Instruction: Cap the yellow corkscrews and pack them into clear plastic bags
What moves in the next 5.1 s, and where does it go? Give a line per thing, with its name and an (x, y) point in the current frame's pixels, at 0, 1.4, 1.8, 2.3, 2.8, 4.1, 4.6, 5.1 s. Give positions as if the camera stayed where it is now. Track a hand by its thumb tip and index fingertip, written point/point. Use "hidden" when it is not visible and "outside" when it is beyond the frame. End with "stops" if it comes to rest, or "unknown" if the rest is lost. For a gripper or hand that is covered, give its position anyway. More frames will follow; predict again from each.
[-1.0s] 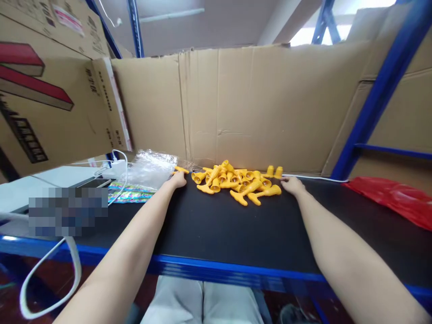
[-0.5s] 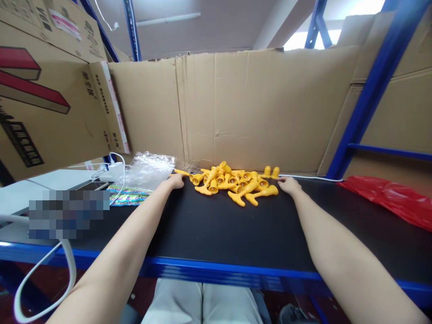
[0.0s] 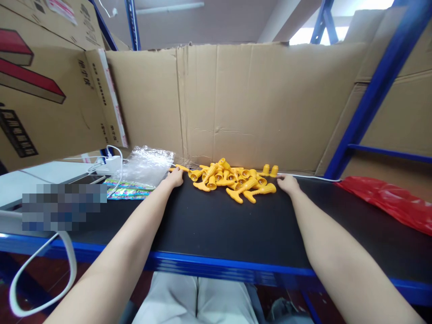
yellow T-handle corkscrew: hidden (198, 154) (214, 163) (197, 161) (202, 168) (178, 159) (181, 165) (184, 170)
yellow corkscrew cap: hidden (205, 141) (219, 160) (218, 165) (218, 166) (273, 176) (274, 175) hidden
left hand: (180, 178)/(184, 172) (205, 148)/(204, 135) (214, 168)/(221, 154) (199, 165)/(200, 158) (209, 170)/(206, 171) (183, 161)/(180, 157) unknown
right hand: (278, 181)/(275, 178) (255, 151)/(254, 155) (210, 163)/(210, 161) (219, 169)/(216, 164) (222, 168)/(220, 165) (273, 180)/(276, 180) (274, 181)/(273, 180) (261, 159)/(258, 162)

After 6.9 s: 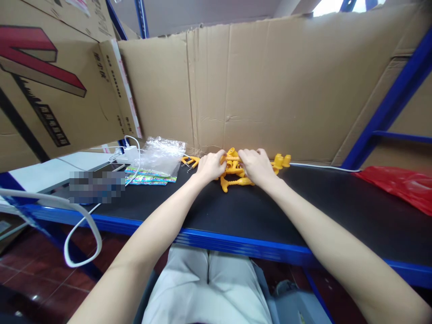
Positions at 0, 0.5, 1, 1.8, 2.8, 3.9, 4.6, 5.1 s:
yellow T-handle corkscrew: (223, 158) (223, 159) (212, 155) (192, 149) (189, 159) hidden hidden hidden
yellow corkscrew cap: (238, 158) (239, 159) (260, 150) (294, 167) (287, 165) hidden hidden hidden
yellow T-handle corkscrew: hidden hidden hidden hidden hidden (263, 146) (222, 158) (225, 162)
yellow corkscrew cap: hidden hidden hidden hidden hidden (271, 155) (238, 159) (240, 160)
left hand: (224, 161)/(225, 155) (223, 164)/(223, 157) (212, 158)/(211, 154) (197, 156)/(194, 149) (196, 166)/(194, 160) (208, 154)/(209, 142) (224, 163)/(225, 156) (232, 165)/(230, 162)
right hand: (242, 160)/(239, 157) (244, 162)/(240, 158) (260, 153)/(259, 149) (290, 173)/(290, 173) (285, 173)/(284, 170) (270, 154)/(271, 155) (241, 163)/(237, 155) (248, 159)/(243, 158)

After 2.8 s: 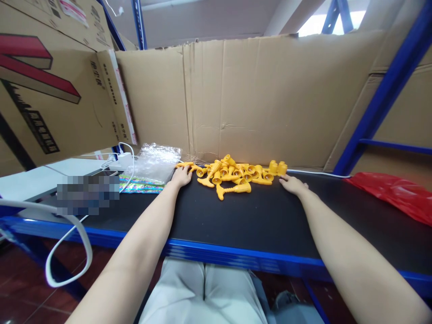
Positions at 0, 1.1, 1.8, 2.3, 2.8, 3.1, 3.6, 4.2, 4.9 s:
yellow T-handle corkscrew: hidden (258, 153) (217, 165) (221, 169) stops
yellow corkscrew cap: hidden (266, 162) (233, 166) (235, 167) (234, 169) (235, 168) (237, 168) stops
left hand: (192, 173)/(190, 167) (203, 161)/(205, 149) (220, 170)/(220, 163) (228, 172)/(225, 169) (221, 175)/(220, 168) (221, 174)/(221, 168) (226, 174)/(224, 169) stops
right hand: (280, 179)/(279, 176) (264, 161)/(265, 162) (236, 170)/(232, 162) (243, 166)/(238, 165) (241, 171)/(236, 169) (240, 172)/(236, 168) (244, 168)/(238, 167) (242, 169)/(238, 169) (242, 172)/(237, 168)

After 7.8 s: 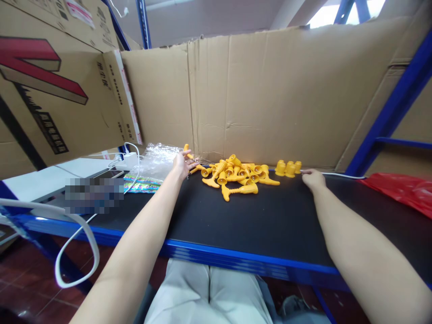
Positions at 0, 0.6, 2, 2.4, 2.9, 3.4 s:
yellow T-handle corkscrew: (187, 151) (185, 164) hidden hidden hidden hidden
yellow T-handle corkscrew: (226, 193) (226, 193) (221, 167) (219, 165) (219, 169) (217, 163)
yellow corkscrew cap: (250, 188) (250, 188) (238, 167) stops
left hand: (190, 154)/(192, 150) (194, 168)/(193, 166) (221, 171)/(220, 163) (220, 171)/(222, 164) (220, 173)/(221, 168) (219, 168)/(216, 153)
right hand: (304, 176)/(301, 173) (301, 177)/(300, 175) (237, 172)/(236, 166) stops

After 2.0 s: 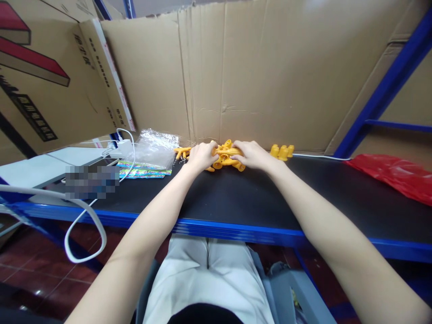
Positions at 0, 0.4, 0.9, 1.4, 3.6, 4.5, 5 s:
yellow T-handle corkscrew: (217, 151) (216, 150) (215, 153) (213, 148) (210, 154) (181, 138) (182, 147)
yellow corkscrew cap: (234, 151) (233, 150) (232, 152) (232, 151) (295, 156) (291, 154) (291, 154)
left hand: (217, 155)/(216, 148) (216, 155)/(218, 149) (217, 157)/(218, 153) (215, 152)/(212, 137) (213, 156)/(209, 152) (195, 150)/(187, 140) (190, 159)/(188, 149)
right hand: (233, 156)/(232, 150) (234, 153)/(234, 152) (233, 155)/(233, 152) (233, 153)/(232, 153) (290, 165)/(292, 161) stops

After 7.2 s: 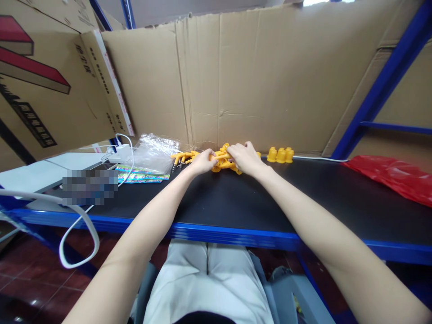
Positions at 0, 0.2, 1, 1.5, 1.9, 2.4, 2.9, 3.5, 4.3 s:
yellow T-handle corkscrew: (213, 158) (214, 157) (215, 155) (208, 147) (194, 146) (195, 144) (185, 143) (184, 153) hidden
yellow corkscrew cap: (228, 155) (228, 154) (232, 151) (294, 145) (278, 159) (272, 159) (268, 157) stops
left hand: (217, 161)/(215, 158) (220, 161)/(215, 161) (218, 160)/(217, 156) (205, 150)/(206, 152) (199, 147)/(204, 147) (206, 152)/(201, 140) (192, 153)/(194, 143) (192, 159)/(190, 153) (223, 167)/(217, 169)
right hand: (230, 157)/(229, 157) (233, 153)/(229, 154) (235, 153)/(233, 154) (286, 144)/(292, 145) (269, 164)/(276, 164) (267, 163)/(273, 165) (273, 160)/(274, 161) (271, 159)/(271, 161) (237, 162)/(236, 165)

